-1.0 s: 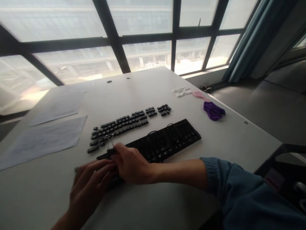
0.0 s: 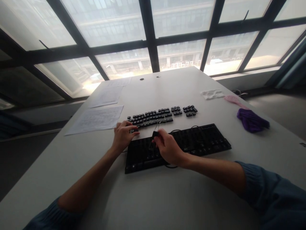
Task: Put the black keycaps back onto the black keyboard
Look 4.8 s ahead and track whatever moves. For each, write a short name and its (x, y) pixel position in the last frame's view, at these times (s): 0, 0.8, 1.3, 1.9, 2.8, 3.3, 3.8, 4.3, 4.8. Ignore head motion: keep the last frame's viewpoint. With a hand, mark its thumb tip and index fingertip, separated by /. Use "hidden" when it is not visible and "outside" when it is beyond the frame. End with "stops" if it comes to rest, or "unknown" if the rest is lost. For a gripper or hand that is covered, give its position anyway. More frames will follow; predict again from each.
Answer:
black wire keycap puller: (155, 135) (144, 148) (144, 156) (148, 145) (152, 139) (152, 138) (156, 134) (151, 143) (147, 154)
left hand: (138, 131)/(137, 128) (149, 161)/(149, 158) (150, 160)/(148, 161) (146, 157)/(145, 153) (140, 129)/(139, 127) (141, 131)/(140, 128) (134, 141)/(136, 140) (153, 162)/(149, 153) (155, 160)/(152, 159)
right hand: (155, 138)/(157, 141) (148, 152)/(149, 156) (147, 160)/(145, 163) (149, 151)/(148, 150) (152, 143)/(153, 146) (151, 142)/(152, 145) (156, 136)/(156, 140) (152, 148)/(153, 150) (151, 158)/(152, 161)

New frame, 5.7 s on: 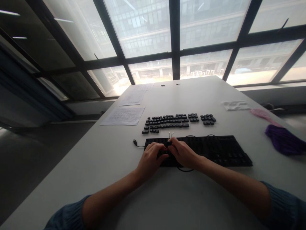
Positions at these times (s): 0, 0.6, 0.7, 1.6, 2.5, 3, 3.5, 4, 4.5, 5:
black wire keycap puller: (169, 143) (173, 136) (173, 136) (172, 137) (171, 141) (169, 151) (173, 145) (175, 141) (178, 136) (176, 139)
black keycap: hidden (161, 135) (160, 127) (161, 130) stops
black keycap: hidden hidden hidden hidden hidden hidden hidden (172, 148) (164, 125) (164, 128)
left hand: (167, 154)/(166, 151) (162, 137)/(162, 134) (160, 130)/(160, 127) (159, 133)/(159, 127) (162, 147)/(166, 147) (173, 160)/(171, 158) (170, 154)/(171, 151) (171, 155)/(172, 151) (164, 128)/(163, 126) (164, 130)/(164, 128)
right hand: (170, 147)/(169, 147) (172, 141)/(171, 143) (172, 140)/(171, 142) (172, 141)/(171, 142) (172, 146)/(173, 149) (171, 155)/(172, 159) (174, 148)/(174, 150) (175, 144)/(173, 145) (176, 138)/(176, 141) (175, 142)/(174, 144)

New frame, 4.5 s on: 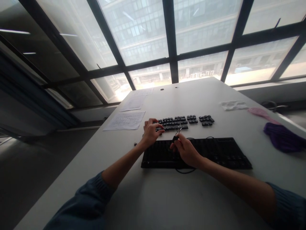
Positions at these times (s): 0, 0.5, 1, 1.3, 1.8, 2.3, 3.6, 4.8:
black wire keycap puller: (175, 138) (174, 141) (178, 136) (178, 136) (177, 139) (171, 149) (175, 144) (179, 137)
black keycap: hidden hidden hidden hidden hidden hidden (172, 148) (166, 131)
left hand: (163, 131)/(163, 129) (164, 133)/(164, 131) (162, 131)/(163, 130) (163, 132)/(163, 131) (164, 138)/(169, 138) (174, 160)/(174, 156) (172, 152)/(171, 145) (167, 133)/(167, 131)
right hand: (174, 140)/(174, 143) (174, 144)/(173, 146) (176, 137)/(177, 140) (176, 137)/(177, 141) (176, 142)/(177, 146) (174, 154)/(175, 158) (176, 147)/(175, 149) (178, 140)/(178, 143)

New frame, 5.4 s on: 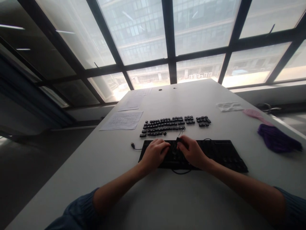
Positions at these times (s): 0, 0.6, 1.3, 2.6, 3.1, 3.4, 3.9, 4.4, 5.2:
black wire keycap puller: (179, 140) (179, 139) (180, 138) (176, 148) (178, 143) (178, 142) (182, 137) (185, 135) (177, 150)
black keycap: hidden hidden hidden hidden hidden (176, 147) (169, 130) stops
left hand: (168, 147)/(171, 146) (166, 134)/(167, 132) (166, 133)/(167, 132) (176, 157)/(175, 156) (175, 156)/(175, 148) (175, 155)/(178, 152) (169, 132)/(169, 129) (168, 134)/(168, 129) (177, 162)/(179, 158)
right hand: (178, 142)/(179, 146) (177, 143)/(179, 147) (179, 142)/(180, 146) (177, 151)/(178, 155) (178, 146)/(177, 148) (178, 145)/(178, 146) (180, 140)/(180, 141) (183, 137)/(183, 140) (180, 153)/(181, 159)

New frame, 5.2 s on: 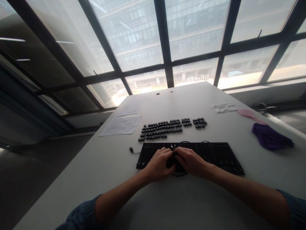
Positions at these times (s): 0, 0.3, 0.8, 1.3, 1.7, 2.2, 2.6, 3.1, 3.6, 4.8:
black wire keycap puller: (174, 152) (178, 150) (178, 146) (178, 145) (177, 147) (180, 142) (181, 141) (184, 141) (183, 147) (184, 145)
black keycap: hidden hidden (174, 154) (176, 153) (176, 155) (170, 134) stops
left hand: (175, 164)/(176, 160) (178, 164)/(176, 160) (175, 159)/(173, 154) (174, 158)/(176, 155) (176, 160)/(177, 156) (170, 135)/(170, 133) (169, 137)/(169, 134) (165, 140)/(168, 139) (181, 167)/(179, 155) (180, 157)/(179, 153)
right hand: (176, 155)/(178, 161) (178, 155)/(179, 158) (178, 149)/(177, 151) (178, 149)/(178, 151) (177, 152)/(177, 153) (180, 145)/(179, 147) (179, 145)/(179, 146) (183, 144)/(184, 148) (183, 152)/(182, 154) (184, 150)/(183, 151)

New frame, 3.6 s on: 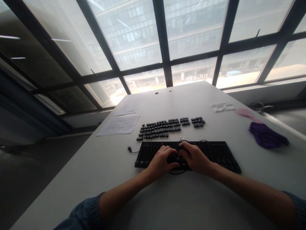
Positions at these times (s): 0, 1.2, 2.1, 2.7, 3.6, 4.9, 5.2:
black wire keycap puller: (181, 146) (183, 144) (184, 139) (184, 141) (182, 152) (184, 142) (185, 144)
black keycap: hidden (178, 152) (172, 133) (171, 133) (171, 134) hidden hidden
left hand: (179, 166)/(177, 155) (178, 156)/(178, 153) (172, 135)/(171, 133) (174, 141)/(175, 139) (184, 163)/(182, 160) (178, 137)/(177, 135) (176, 134)/(175, 132)
right hand: (181, 151)/(180, 153) (182, 149)/(181, 150) (183, 142)/(183, 144) (184, 144)/(185, 147) (185, 154)/(185, 158) (184, 147)/(184, 149) (184, 149)/(184, 151)

